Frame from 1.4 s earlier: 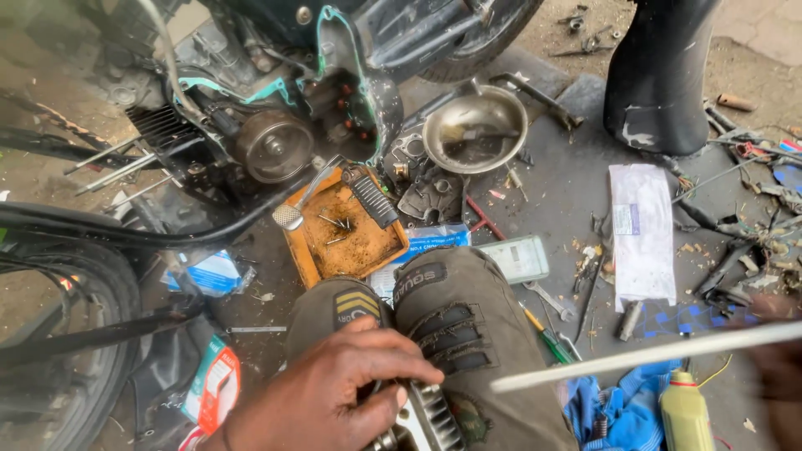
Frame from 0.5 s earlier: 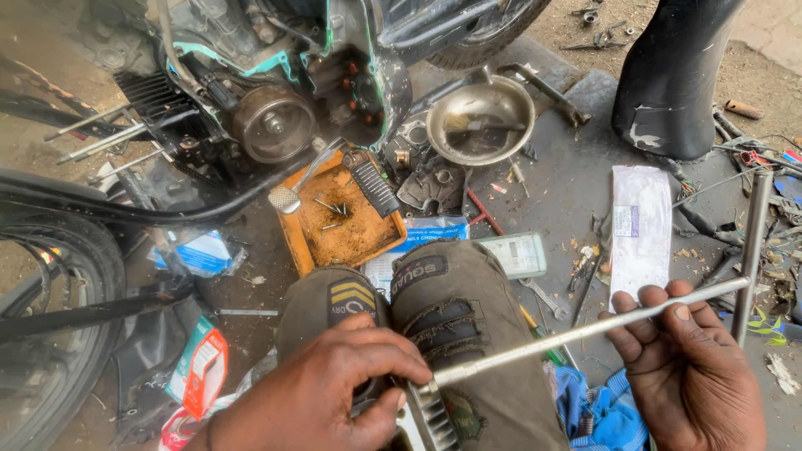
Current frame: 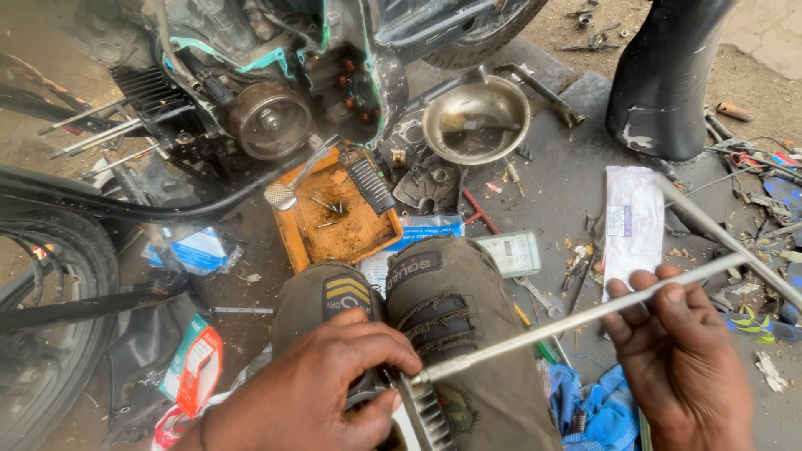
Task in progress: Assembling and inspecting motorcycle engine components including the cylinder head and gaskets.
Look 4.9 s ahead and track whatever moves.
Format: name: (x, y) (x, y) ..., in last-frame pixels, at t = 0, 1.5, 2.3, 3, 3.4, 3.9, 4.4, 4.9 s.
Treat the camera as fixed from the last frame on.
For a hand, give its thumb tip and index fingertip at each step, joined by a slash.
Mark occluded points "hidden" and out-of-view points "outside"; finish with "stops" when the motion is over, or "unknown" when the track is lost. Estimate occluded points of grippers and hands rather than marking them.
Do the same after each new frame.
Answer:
T-handle socket wrench: (586, 316) (596, 326) (576, 315) (574, 312) (585, 322) (585, 307) (663, 338) (701, 406)
finned metal cylinder head: (395, 416) (380, 428) (385, 423) (383, 424) (383, 425) (365, 418) (371, 420) (402, 442)
left hand: (389, 407)/(408, 374) outside/(403, 377) outside/(399, 380) outside/(397, 373) outside/(399, 375) outside outside outside
right hand: (673, 289)/(661, 275) (662, 306)/(644, 297) (623, 292)/(612, 283) (613, 305)/(604, 282) (636, 289)/(607, 301) (613, 300)/(600, 286) (670, 331)/(669, 330) (722, 401)/(713, 398)

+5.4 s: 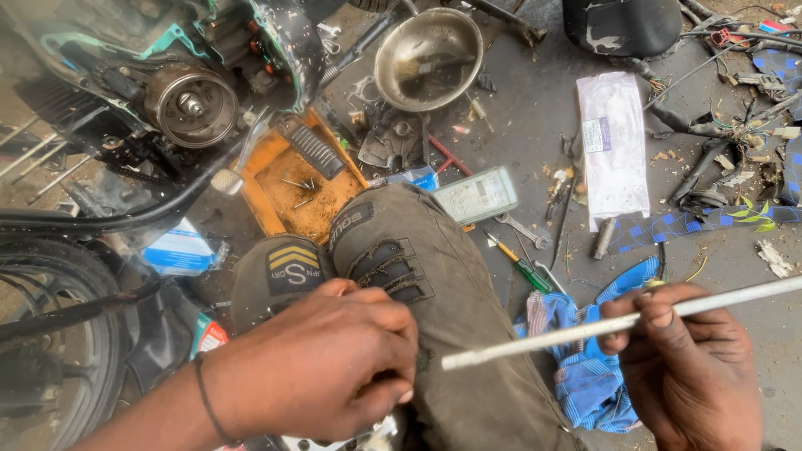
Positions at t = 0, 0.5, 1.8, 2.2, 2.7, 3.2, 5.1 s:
T-handle socket wrench: (633, 321) (585, 317) (541, 295) (536, 285) (520, 286) (532, 281) (562, 304)
finned metal cylinder head: (338, 420) (351, 408) (320, 378) stops
left hand: (399, 400)/(394, 394) (354, 430)/(392, 373) (492, 333)/(477, 306) (478, 327)/(462, 305) (497, 309)/(470, 318) (490, 322)/(468, 301) (537, 334)/(520, 312)
right hand: (659, 310)/(648, 307) (596, 309)/(585, 301) (556, 261)/(553, 274) (603, 262)/(592, 231) (591, 236)/(552, 235) (601, 242)/(586, 241) (715, 207)/(692, 181)

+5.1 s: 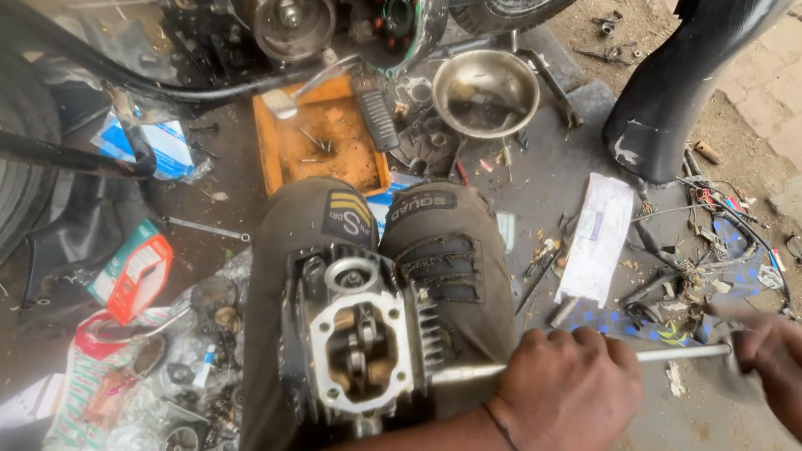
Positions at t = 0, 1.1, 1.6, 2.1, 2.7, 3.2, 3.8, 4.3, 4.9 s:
T-handle socket wrench: (589, 363) (593, 370) (582, 369) (599, 373) (600, 384) (625, 357) (599, 297) (601, 287) (586, 269)
left hand: (604, 378)/(591, 354) (586, 385)/(557, 376) (580, 381)/(561, 368) (583, 386)/(557, 383) (563, 385)/(548, 367) (599, 360)/(595, 342) (584, 322)/(576, 277) (594, 307)/(579, 266) (557, 308)/(544, 254)
right hand: (733, 339)/(717, 311) (743, 340)/(741, 310) unknown

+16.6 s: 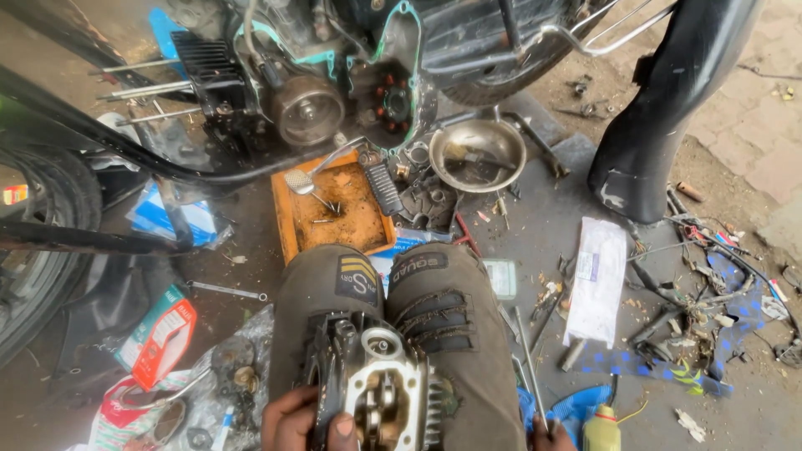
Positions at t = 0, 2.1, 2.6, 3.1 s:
T-handle socket wrench: (529, 370) (565, 319) stops
finned metal cylinder head: (376, 392) (386, 361) (318, 367) (277, 370)
right hand: (533, 433)/(542, 434) (444, 409)/(447, 364) (499, 339)/(495, 326) (463, 315)/(460, 301)

